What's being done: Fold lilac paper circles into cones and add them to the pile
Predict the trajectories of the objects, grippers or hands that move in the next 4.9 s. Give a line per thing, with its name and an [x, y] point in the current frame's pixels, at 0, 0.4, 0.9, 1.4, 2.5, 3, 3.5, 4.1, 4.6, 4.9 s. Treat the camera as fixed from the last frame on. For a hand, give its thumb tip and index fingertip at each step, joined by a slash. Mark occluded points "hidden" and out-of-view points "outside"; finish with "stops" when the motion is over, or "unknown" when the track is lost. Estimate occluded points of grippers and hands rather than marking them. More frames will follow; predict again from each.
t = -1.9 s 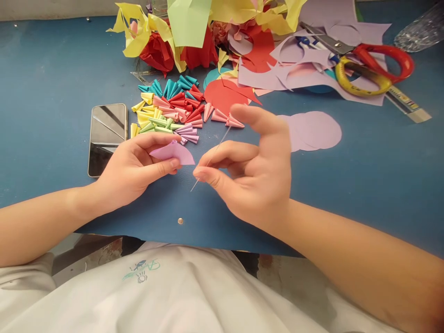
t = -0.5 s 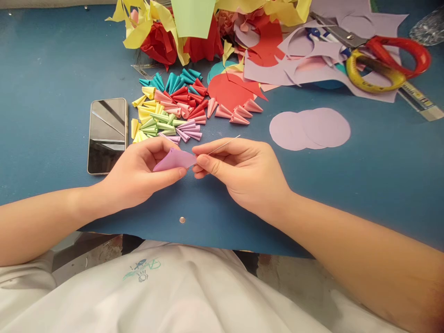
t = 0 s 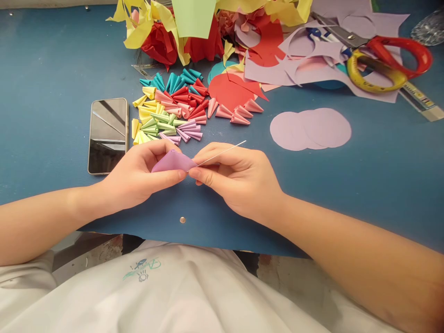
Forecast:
folded lilac paper piece: [174, 162] [172, 164] [174, 162] [173, 165] [176, 163] [174, 165] [173, 169] [172, 175] [174, 176] [171, 173]
long metal needle: [219, 154] [220, 157] [219, 145] [226, 143] [217, 137] [222, 144] [225, 147] [216, 158] [218, 160] [221, 158]
left hand: [190, 175]/[181, 171] [186, 174]/[183, 180] [195, 176]/[185, 179] [197, 186]/[185, 179] [202, 183]/[184, 181] [195, 183]/[186, 178] [188, 179]/[187, 181] [185, 178]/[184, 185] [185, 179]/[183, 188] [186, 178]/[185, 183]
right hand: [188, 173]/[188, 175] [186, 172]/[184, 169] [187, 174]/[185, 176] [184, 177]/[191, 176] [186, 176]/[194, 178] [188, 172]/[192, 171] [188, 175]/[188, 175] [188, 179]/[188, 181] [186, 182]/[193, 187] [189, 178]/[191, 183]

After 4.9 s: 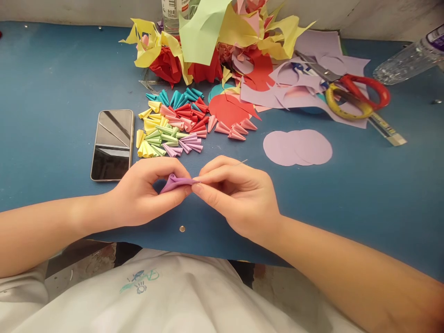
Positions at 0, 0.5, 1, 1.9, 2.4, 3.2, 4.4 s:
long metal needle: [223, 171] [224, 161] [226, 162] [226, 162] [226, 162] [223, 161] [215, 161]

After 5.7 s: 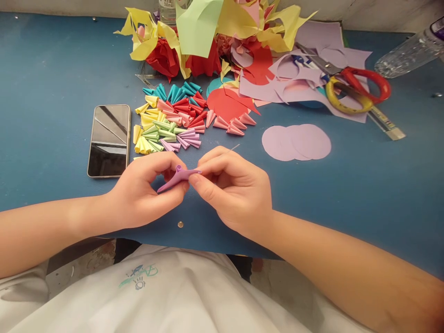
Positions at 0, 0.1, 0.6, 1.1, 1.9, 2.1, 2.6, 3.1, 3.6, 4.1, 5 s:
folded lilac paper piece: [178, 177] [179, 177] [178, 176] [176, 177] [175, 176] [173, 179] [173, 183] [176, 185] [177, 184] [180, 186] [184, 183]
long metal needle: [222, 156] [222, 156] [218, 158] [219, 157] [213, 152] [209, 150] [202, 159] [201, 173] [199, 177] [204, 186] [207, 183]
left hand: [185, 184]/[179, 188] [187, 184]/[181, 189] [187, 184]/[177, 193] [188, 184]/[182, 193] [184, 184]/[183, 169] [185, 186]/[186, 170] [183, 191]/[190, 171] [178, 191]/[193, 168] [176, 189]/[189, 166] [176, 193]/[193, 176] [175, 187]/[183, 183]
right hand: [190, 178]/[196, 184] [190, 179]/[196, 185] [192, 178]/[186, 181] [189, 182]/[187, 185] [188, 179]/[190, 185] [186, 183]/[191, 188] [182, 191]/[185, 187] [184, 189]/[186, 192] [184, 190]/[177, 186] [183, 192]/[186, 196] [187, 189]/[184, 188]

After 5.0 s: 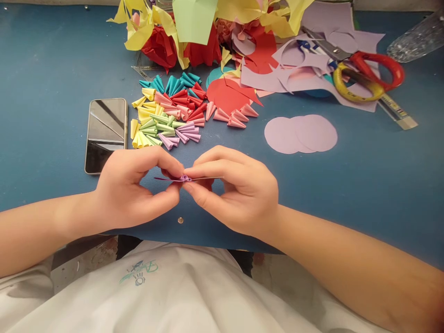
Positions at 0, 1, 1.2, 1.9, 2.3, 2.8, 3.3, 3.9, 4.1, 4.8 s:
folded lilac paper piece: [182, 179] [186, 182] [184, 174] [182, 161] [184, 162] [183, 168] [178, 166] [177, 171] [177, 168] [178, 174]
long metal needle: [205, 178] [213, 179] [212, 168] [225, 148] [211, 154] [214, 155] [211, 154] [219, 160] [220, 156] [223, 160]
left hand: [173, 183]/[181, 179] [179, 188]/[183, 193] [173, 179]/[178, 182] [186, 167]/[177, 172] [185, 175]/[175, 150] [192, 181]/[183, 167] [186, 179]/[177, 173] [189, 180]/[175, 176] [194, 187]/[182, 175] [192, 187]/[181, 176]
right hand: [186, 184]/[182, 184] [187, 188]/[192, 188] [195, 177]/[192, 182] [217, 148]/[223, 155] [205, 158]/[211, 163] [194, 166]/[202, 164] [189, 180]/[192, 167] [185, 185]/[187, 186] [188, 178]/[188, 183] [183, 188]/[194, 193]

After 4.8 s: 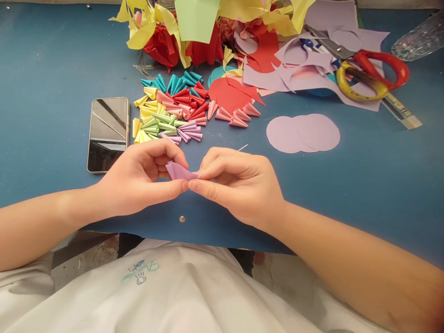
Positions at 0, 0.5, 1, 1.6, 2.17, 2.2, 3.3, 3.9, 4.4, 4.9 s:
folded lilac paper piece: [180, 172] [182, 171] [180, 165] [179, 170] [179, 174] [179, 173] [178, 173] [176, 180] [174, 186] [175, 177]
long metal needle: [225, 158] [227, 154] [208, 151] [220, 151] [216, 148] [216, 148] [215, 151] [216, 153] [221, 155] [227, 157]
left hand: [194, 185]/[183, 174] [196, 185]/[189, 185] [201, 185]/[189, 182] [191, 180]/[190, 181] [187, 182]/[184, 188] [187, 182]/[183, 188] [188, 178]/[189, 184] [185, 183]/[186, 191] [181, 188]/[181, 199] [182, 181]/[187, 188]
right hand: [185, 186]/[196, 191] [189, 183]/[202, 194] [191, 178]/[188, 180] [192, 176]/[198, 181] [191, 177]/[195, 180] [192, 176]/[194, 179] [192, 177]/[187, 179] [190, 184]/[193, 189] [187, 190]/[191, 196] [193, 179]/[192, 187]

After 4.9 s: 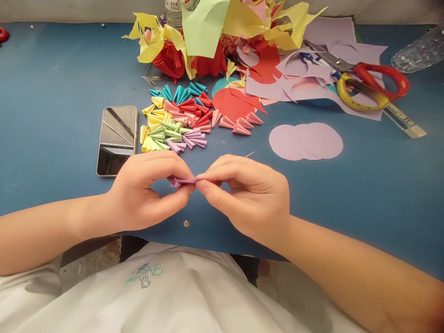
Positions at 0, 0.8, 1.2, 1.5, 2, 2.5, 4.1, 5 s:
folded lilac paper piece: [182, 181] [183, 184] [183, 185] [185, 187] [183, 186] [186, 188] [194, 183] [201, 186]
long metal needle: [232, 164] [230, 168] [236, 165] [231, 162] [229, 178] [226, 180] [221, 185] [231, 187]
left hand: [189, 185]/[194, 193] [187, 189]/[191, 196] [190, 191]/[193, 197] [191, 195]/[194, 202] [184, 192]/[189, 200] [185, 196]/[190, 202] [194, 192]/[202, 181] [192, 197]/[197, 194]
right hand: [199, 184]/[199, 192] [195, 191]/[187, 191] [198, 187]/[193, 195] [195, 191]/[199, 198] [193, 195]/[188, 197] [191, 196]/[197, 201] [201, 190]/[195, 193] [194, 198]/[205, 201]

